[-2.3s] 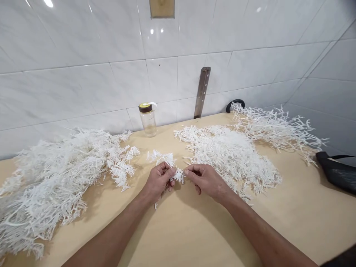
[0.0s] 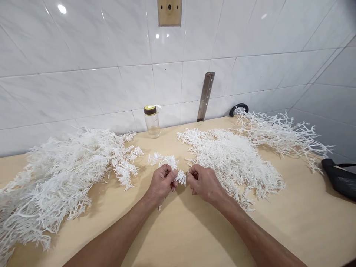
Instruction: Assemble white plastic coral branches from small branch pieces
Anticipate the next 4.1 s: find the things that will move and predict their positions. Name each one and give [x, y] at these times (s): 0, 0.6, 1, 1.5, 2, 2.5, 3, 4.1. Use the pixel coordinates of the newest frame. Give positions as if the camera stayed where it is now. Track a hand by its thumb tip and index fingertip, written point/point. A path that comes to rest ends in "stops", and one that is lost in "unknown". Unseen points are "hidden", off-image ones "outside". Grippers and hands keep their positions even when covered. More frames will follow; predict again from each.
white plastic coral branch: [171, 168] [169, 168] [170, 168] [166, 163] [165, 163] [170, 164] stops
left hand: [181, 170]/[173, 175] [179, 169]/[171, 174] [179, 169]/[172, 175] [175, 165]/[167, 170] [175, 165]/[170, 171] [178, 170]/[176, 173] [180, 171]/[175, 174] [178, 166]/[172, 173]
right hand: [190, 177]/[190, 179] [190, 173]/[190, 175] [190, 177]/[190, 176] [199, 168]/[200, 169] [188, 168]/[187, 170] [184, 172]/[184, 172] [185, 171]/[183, 173] [184, 175]/[184, 176]

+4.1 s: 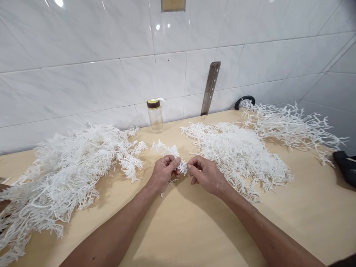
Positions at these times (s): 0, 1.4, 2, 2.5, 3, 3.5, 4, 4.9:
white plastic coral branch: [173, 157] [177, 161] [179, 161] [176, 157] [178, 159] stops
left hand: [183, 159]/[177, 166] [188, 165]/[180, 170] [189, 164]/[180, 169] [185, 160]/[181, 166] [188, 163]/[183, 170] [190, 165]/[181, 172] [190, 164]/[182, 171] [190, 164]/[184, 171]
right hand: [189, 167]/[189, 169] [191, 172]/[189, 171] [199, 163]/[200, 165] [192, 161]/[192, 164] [191, 169]/[191, 170] [192, 174]/[191, 175] [197, 166]/[198, 168] [190, 165]/[193, 173]

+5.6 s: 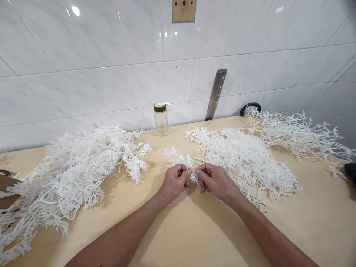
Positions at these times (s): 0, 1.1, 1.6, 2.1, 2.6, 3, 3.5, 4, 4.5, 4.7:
right hand: [195, 170]/[197, 177] [195, 171]/[197, 177] [196, 173]/[197, 177] [209, 169]/[209, 169] [201, 172]/[194, 171] [199, 173]/[193, 172] [201, 174]/[199, 180] [200, 172]/[197, 177] [199, 171]/[197, 175] [199, 171]/[195, 173]

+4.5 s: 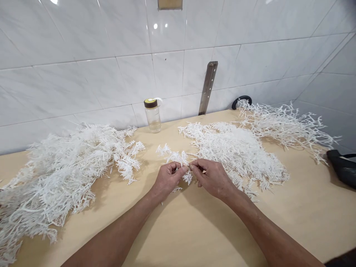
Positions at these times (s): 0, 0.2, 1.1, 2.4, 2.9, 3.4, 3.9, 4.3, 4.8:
white plastic coral branch: [178, 161] [178, 162] [176, 160] [171, 158] [173, 159] [171, 158] stops
left hand: [190, 167]/[182, 175] [191, 169]/[184, 175] [189, 168]/[181, 176] [186, 165]/[181, 164] [188, 165]/[185, 172] [184, 161]/[183, 172] [183, 161]/[184, 171] [186, 167]/[184, 169] [185, 165]/[180, 169]
right hand: [192, 166]/[189, 171] [191, 166]/[188, 169] [208, 155]/[205, 157] [190, 160]/[186, 170] [189, 164]/[189, 171] [187, 167]/[186, 169] [187, 168]/[186, 166] [190, 167]/[189, 163] [188, 168]/[188, 171]

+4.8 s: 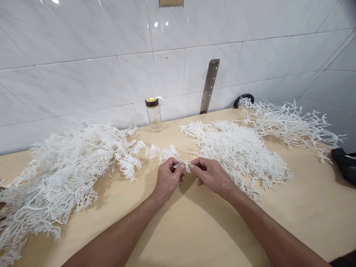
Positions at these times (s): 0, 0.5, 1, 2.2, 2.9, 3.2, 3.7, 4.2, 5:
right hand: [190, 167]/[190, 170] [191, 165]/[190, 169] [192, 167]/[190, 171] [201, 160]/[201, 159] [187, 167]/[188, 169] [185, 167]/[186, 169] [186, 167]/[187, 170] [190, 167]/[191, 170] [197, 160]/[197, 163]

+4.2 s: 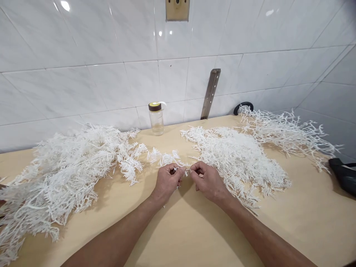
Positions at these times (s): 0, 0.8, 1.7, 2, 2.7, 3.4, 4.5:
right hand: [190, 171]/[191, 174] [198, 164]/[198, 168] [191, 165]/[192, 173] [193, 165]/[196, 173] [190, 170]/[192, 169] [192, 168]/[194, 167] [189, 176]/[191, 169]

